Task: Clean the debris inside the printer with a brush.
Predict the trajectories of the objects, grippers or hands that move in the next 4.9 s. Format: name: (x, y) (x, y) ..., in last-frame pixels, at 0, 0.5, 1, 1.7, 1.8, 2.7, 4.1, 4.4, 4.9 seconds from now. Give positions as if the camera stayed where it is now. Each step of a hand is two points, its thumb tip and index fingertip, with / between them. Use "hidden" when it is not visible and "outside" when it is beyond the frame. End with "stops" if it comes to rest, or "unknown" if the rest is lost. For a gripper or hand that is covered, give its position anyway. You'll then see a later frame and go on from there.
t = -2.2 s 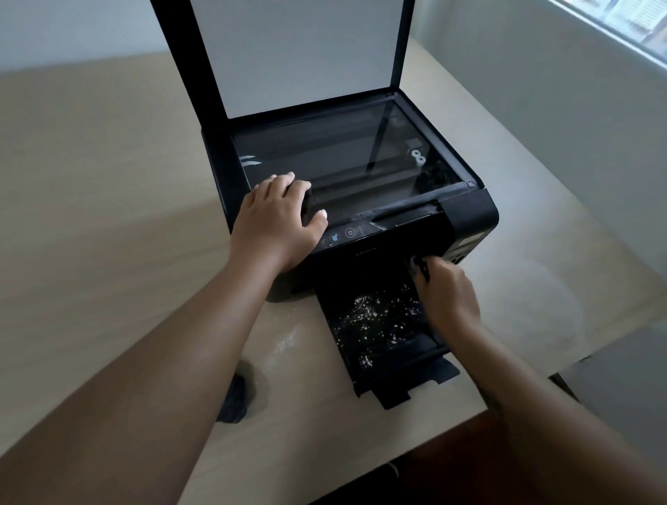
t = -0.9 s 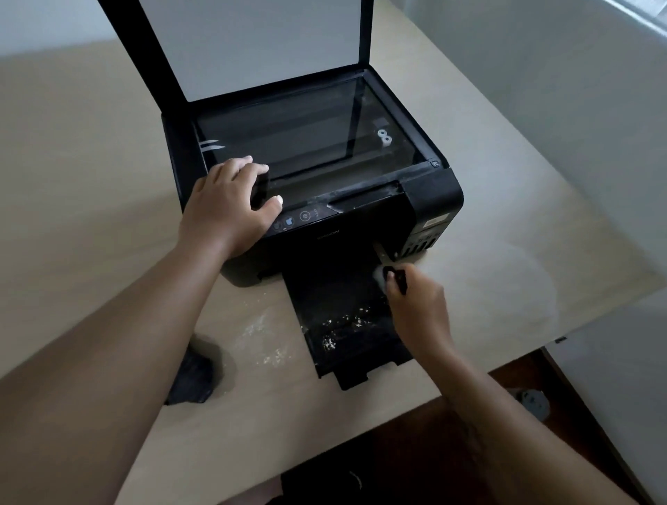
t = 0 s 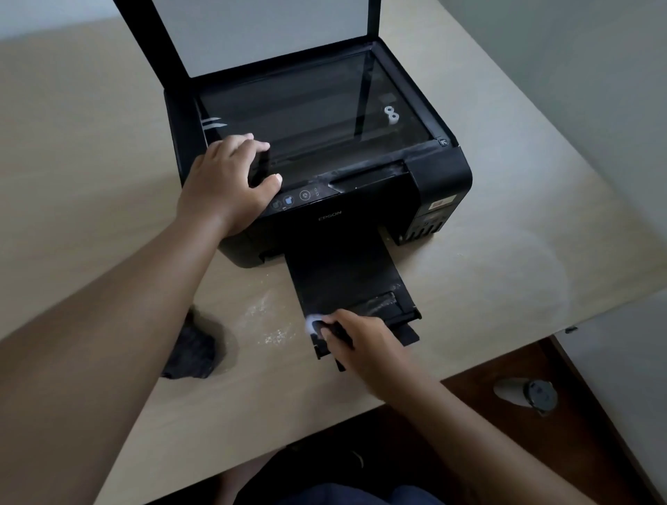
small black brush with white bristles: (326, 327) (343, 321) (370, 299) (335, 322) (342, 318) (375, 295) (366, 320) (366, 315) (343, 307)
right hand: (327, 327)/(325, 324) (345, 315)/(350, 322) (363, 303)/(369, 316) (328, 317)/(341, 331) (333, 313)/(350, 330) (376, 288)/(387, 304) (375, 305)/(387, 321) (362, 309)/(375, 323) (332, 308)/(343, 319)

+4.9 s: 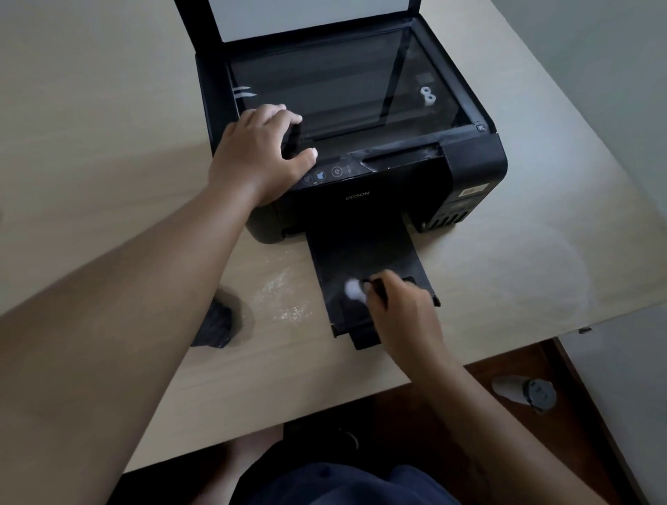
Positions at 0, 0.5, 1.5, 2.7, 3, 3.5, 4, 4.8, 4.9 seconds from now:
small black brush with white bristles: (366, 288) (384, 263) (375, 279) (329, 264) (314, 261) (357, 225) (392, 226) (383, 284) (349, 307)
right hand: (355, 288)/(364, 300) (379, 258)/(384, 272) (373, 272)/(379, 286) (333, 263)/(324, 253) (318, 264)/(307, 253) (363, 237)/(359, 217) (395, 252)/(391, 225) (376, 290)/(380, 302) (353, 307)/(358, 316)

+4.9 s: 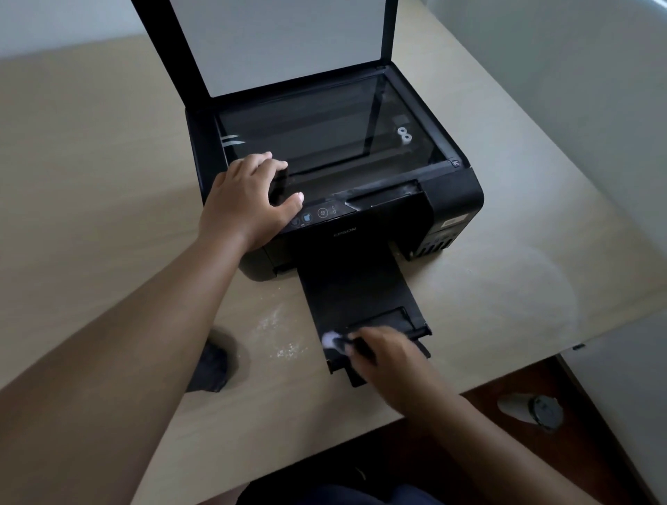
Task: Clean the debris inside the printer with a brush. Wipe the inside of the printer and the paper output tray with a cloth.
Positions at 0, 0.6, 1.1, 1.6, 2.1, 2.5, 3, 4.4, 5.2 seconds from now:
small black brush with white bristles: (344, 343) (373, 322) (245, 311) (240, 309) stops
dark gray cloth: (210, 368) (210, 368) (210, 368) (185, 353) (294, 327) (374, 276) (315, 281) (318, 356) (364, 317)
left hand: (298, 192)/(284, 160) (301, 194)/(285, 164) (172, 307)/(168, 280) (142, 368)/(150, 343) (154, 281)/(160, 261) (277, 185)/(275, 163) (285, 189)/(278, 168) stops
right hand: (347, 344)/(353, 351) (376, 334)/(372, 324) (255, 328)/(252, 301) (149, 376)/(170, 329) (263, 329)/(272, 313) (363, 273)/(378, 254) (311, 293)/(312, 268) (327, 359)/(304, 342) (370, 322)/(355, 294)

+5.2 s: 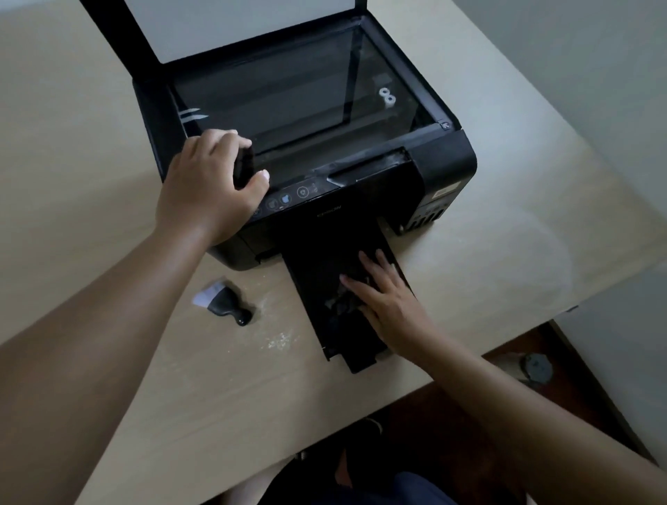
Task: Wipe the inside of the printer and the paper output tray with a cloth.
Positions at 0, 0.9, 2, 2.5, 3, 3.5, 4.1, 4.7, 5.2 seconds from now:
dark gray cloth: (356, 298) (348, 297) (357, 293) (399, 286) (398, 305) (377, 269) (383, 303) (347, 332) (369, 319)
right hand: (362, 304)/(345, 275) (354, 323)/(373, 277) (329, 327)/(337, 311) (383, 304)/(402, 286) (379, 325)/(392, 289) (353, 281)/(375, 250) (367, 308)/(380, 295) (339, 339)/(347, 317) (358, 328)/(360, 303)

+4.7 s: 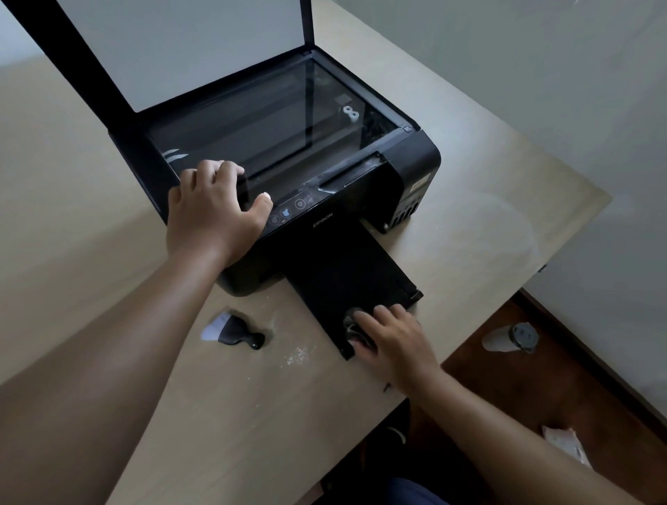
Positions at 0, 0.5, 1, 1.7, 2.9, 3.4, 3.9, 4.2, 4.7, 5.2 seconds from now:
dark gray cloth: (362, 330) (378, 314) (402, 284) (338, 261) (396, 236) (354, 292) (415, 152) (415, 146) (366, 157) (339, 174)
right hand: (356, 338)/(358, 317) (370, 324)/(366, 301) (382, 281)/(391, 257) (311, 277)/(319, 263) (390, 235)/(397, 232) (344, 308)/(333, 280) (401, 162)/(406, 129) (408, 131)/(401, 122) (358, 163)/(358, 144) (334, 177)/(328, 165)

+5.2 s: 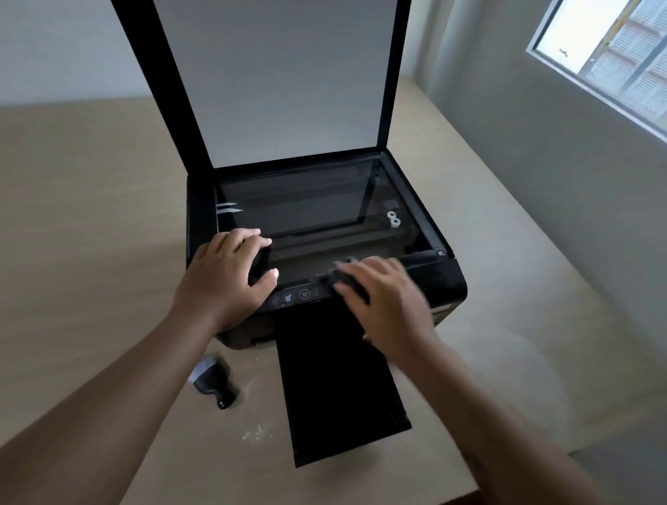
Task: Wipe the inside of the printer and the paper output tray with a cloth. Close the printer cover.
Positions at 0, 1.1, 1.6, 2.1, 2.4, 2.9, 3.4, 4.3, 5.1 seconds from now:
dark gray cloth: (349, 280) (401, 280) (339, 293) (331, 301) (295, 291) (301, 331) (193, 441) outside outside
left hand: (272, 272)/(266, 245) (271, 268)/(266, 245) (272, 268)/(266, 245) (270, 320)/(271, 250) (272, 315)/(270, 245) (262, 316)/(264, 267) (190, 443)/(184, 440) outside outside/(59, 481)
right hand: (342, 282)/(343, 267) (387, 273)/(389, 269) (326, 289)/(334, 280) (314, 301)/(321, 285) (285, 287)/(290, 276) (287, 341)/(296, 312) (214, 474)/(217, 385) outside/(152, 499) outside/(87, 456)

